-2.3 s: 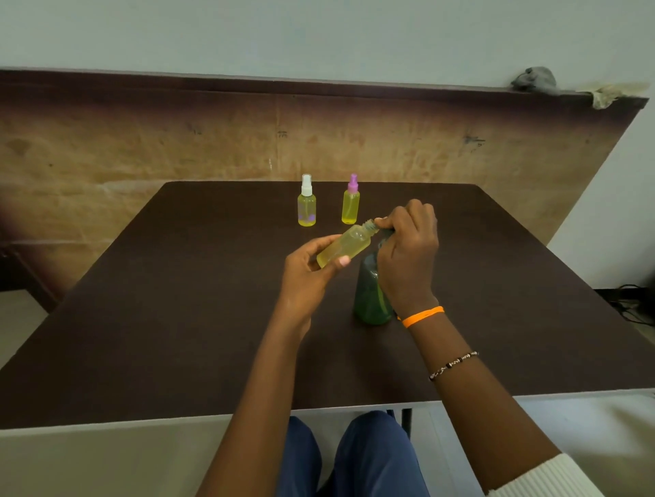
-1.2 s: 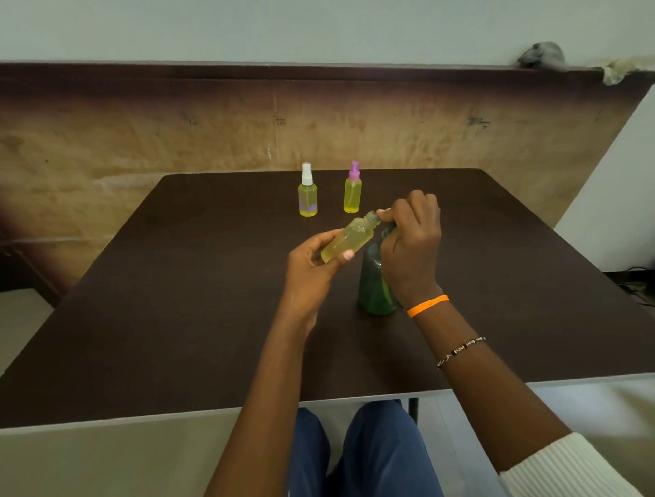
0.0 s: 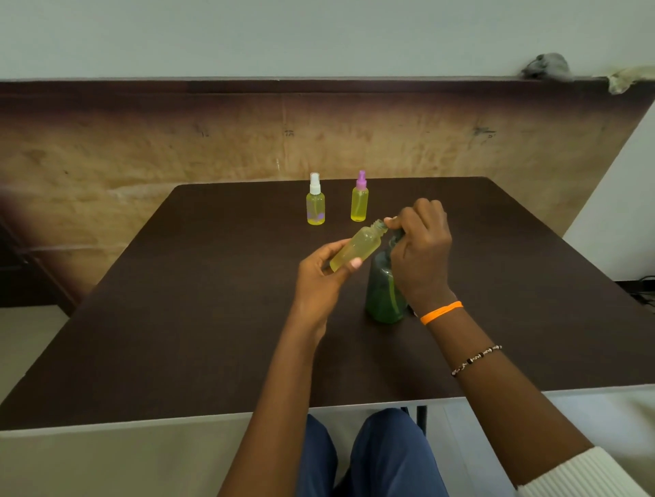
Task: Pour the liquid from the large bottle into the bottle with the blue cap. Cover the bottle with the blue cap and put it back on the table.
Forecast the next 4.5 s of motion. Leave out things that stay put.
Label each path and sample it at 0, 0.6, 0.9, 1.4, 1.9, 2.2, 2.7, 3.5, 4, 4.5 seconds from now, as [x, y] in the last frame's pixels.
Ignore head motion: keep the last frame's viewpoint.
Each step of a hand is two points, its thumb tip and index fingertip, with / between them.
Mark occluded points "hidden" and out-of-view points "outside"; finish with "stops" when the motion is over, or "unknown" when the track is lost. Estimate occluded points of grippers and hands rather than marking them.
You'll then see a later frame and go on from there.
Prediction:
small clear bottle of yellow liquid: [357, 247] [358, 247] [359, 248] [353, 259] [343, 256] [345, 258] [353, 259] [355, 271] [355, 272] [347, 265]
blue spray cap with tube: hidden hidden hidden hidden hidden [416, 300] [429, 288] [449, 217] [384, 235] [376, 233]
large green pump bottle: [385, 284] [385, 282] [385, 282] [380, 272] [375, 267] [381, 267] stops
left hand: [361, 258]/[358, 238] [362, 258]/[359, 239] [364, 259]/[361, 241] [357, 269]/[353, 252] [347, 266]/[344, 249] [348, 267]/[346, 252] [354, 268]/[353, 253] [351, 279]/[351, 266] [341, 269]/[357, 268] [342, 269]/[344, 255]
right hand: [405, 217]/[397, 232] [410, 218]/[394, 227] [405, 218]/[395, 230] [382, 252]/[399, 213] [378, 243]/[392, 213] [435, 260]/[427, 250] [421, 288]/[433, 282] [444, 215]/[436, 209] [386, 248]/[372, 233] [358, 231]/[367, 233]

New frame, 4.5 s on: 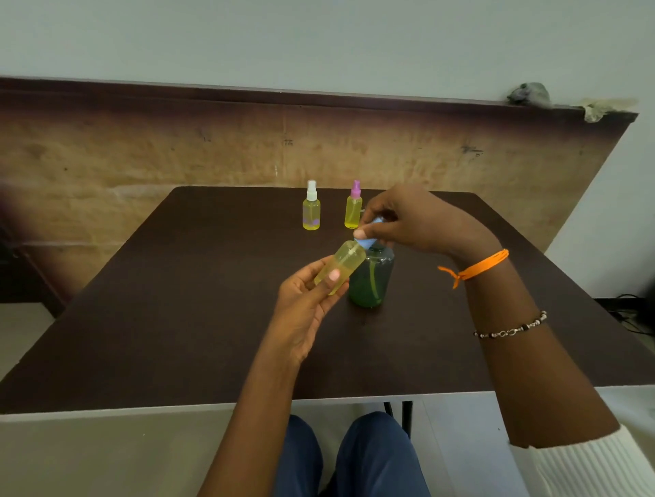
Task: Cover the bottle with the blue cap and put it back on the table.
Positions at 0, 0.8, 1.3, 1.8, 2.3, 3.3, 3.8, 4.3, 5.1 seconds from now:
small clear bottle of yellow liquid: [341, 265] [347, 262] [349, 262] [340, 259] [318, 266] [276, 218] [268, 216] stops
blue spray cap with tube: [368, 236] [371, 223] [373, 224] [362, 221] [336, 223] [279, 191] [266, 193] stops
left hand: [336, 268]/[339, 256] [337, 261]/[348, 257] [338, 261]/[347, 255] [327, 257]/[340, 253] [301, 259]/[330, 274] [249, 232]/[252, 228] [244, 219]/[246, 215] [258, 224]/[262, 218] [344, 270]/[353, 263]
right hand: [352, 233]/[360, 235] [362, 242]/[354, 220] [364, 234]/[362, 225] [354, 236]/[355, 224] [322, 233]/[318, 236] [263, 220]/[274, 214] [259, 217]/[273, 211] [280, 226]/[283, 213] [356, 291]/[380, 258]

